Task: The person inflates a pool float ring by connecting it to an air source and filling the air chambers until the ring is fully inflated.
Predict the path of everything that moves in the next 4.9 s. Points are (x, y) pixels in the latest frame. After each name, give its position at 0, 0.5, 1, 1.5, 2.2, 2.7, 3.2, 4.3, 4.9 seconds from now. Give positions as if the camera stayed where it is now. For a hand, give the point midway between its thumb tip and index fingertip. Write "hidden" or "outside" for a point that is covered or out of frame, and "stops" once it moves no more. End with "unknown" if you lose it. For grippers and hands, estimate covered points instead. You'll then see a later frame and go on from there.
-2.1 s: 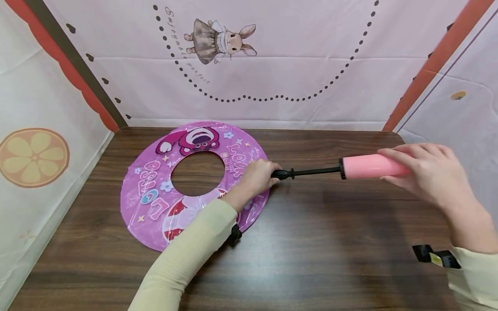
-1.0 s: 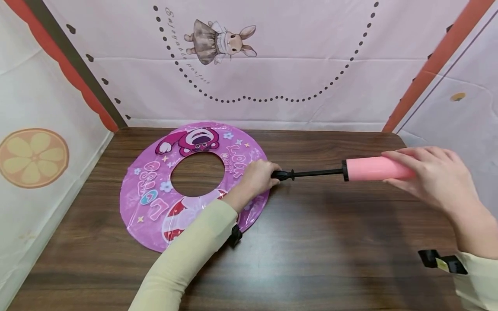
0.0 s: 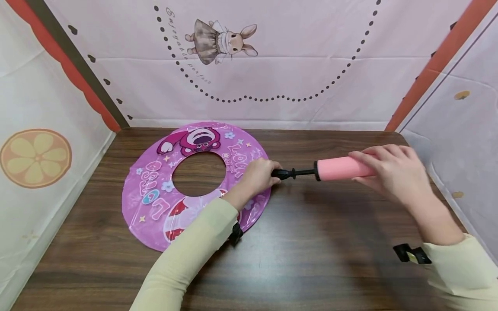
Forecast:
pink hand air pump with black nozzle: (338, 168) (331, 170) (322, 170) (358, 169) (325, 172) (363, 170) (316, 173) (321, 174) (333, 173)
right hand: (352, 166) (341, 168) (332, 169) (373, 167) (334, 169) (381, 170) (326, 173) (329, 174) (345, 172)

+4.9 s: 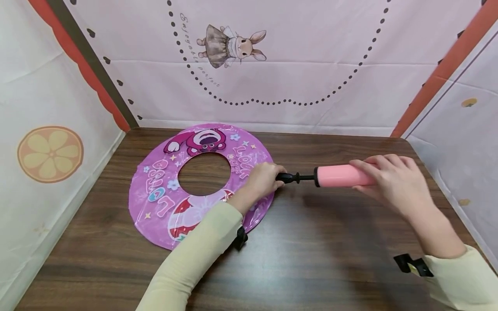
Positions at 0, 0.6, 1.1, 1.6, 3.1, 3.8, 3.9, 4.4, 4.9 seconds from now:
pink hand air pump with black nozzle: (338, 176) (338, 177) (322, 176) (372, 171) (330, 174) (368, 175) (377, 174) (323, 176) (348, 179)
right hand: (351, 175) (354, 174) (332, 175) (391, 170) (341, 173) (391, 175) (400, 174) (334, 176) (367, 178)

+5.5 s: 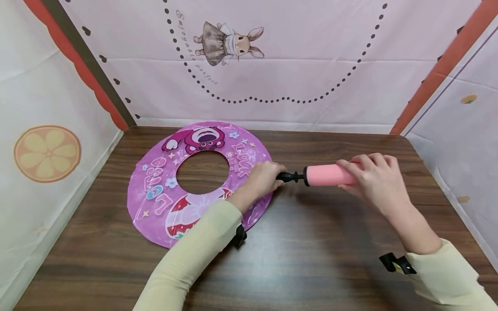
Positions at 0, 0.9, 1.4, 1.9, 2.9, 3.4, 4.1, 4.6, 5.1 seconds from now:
pink hand air pump with black nozzle: (328, 175) (365, 175) (326, 175) (330, 175) (318, 173) (346, 175) (319, 172) (340, 176) (339, 176)
right hand: (336, 174) (388, 174) (336, 174) (343, 173) (328, 170) (367, 172) (331, 171) (358, 174) (354, 174)

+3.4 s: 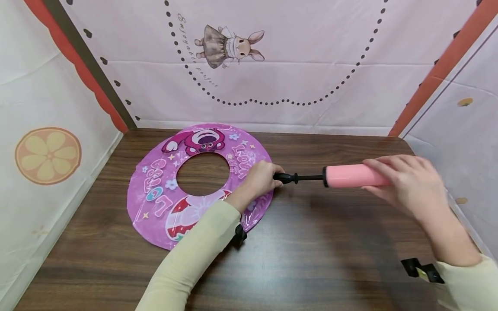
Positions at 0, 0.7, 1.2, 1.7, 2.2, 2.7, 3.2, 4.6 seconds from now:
pink hand air pump with black nozzle: (346, 176) (319, 174) (339, 177) (339, 178) (322, 178) (376, 175) (323, 176) (321, 178)
right hand: (367, 174) (331, 172) (358, 175) (354, 175) (332, 176) (398, 176) (333, 175) (329, 176)

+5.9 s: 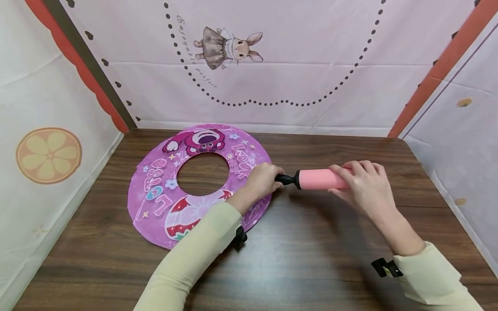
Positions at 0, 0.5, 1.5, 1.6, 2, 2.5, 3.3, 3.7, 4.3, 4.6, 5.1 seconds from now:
pink hand air pump with black nozzle: (321, 179) (368, 178) (342, 179) (357, 178) (337, 179) (319, 179) (332, 180) (318, 179) (367, 177) (327, 179) (327, 180)
right hand: (329, 178) (386, 177) (360, 178) (376, 178) (351, 178) (328, 177) (346, 179) (328, 178) (388, 177) (336, 178) (337, 180)

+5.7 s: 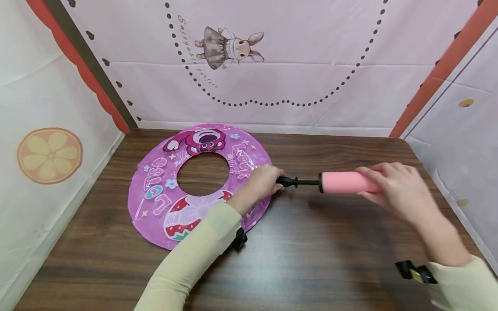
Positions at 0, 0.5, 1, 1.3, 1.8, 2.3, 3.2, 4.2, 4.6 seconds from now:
pink hand air pump with black nozzle: (342, 182) (319, 180) (371, 179) (334, 179) (322, 180) (373, 181) (330, 180) (318, 178) (335, 177)
right hand: (361, 182) (328, 179) (393, 180) (347, 177) (331, 180) (394, 183) (340, 180) (327, 178) (349, 177)

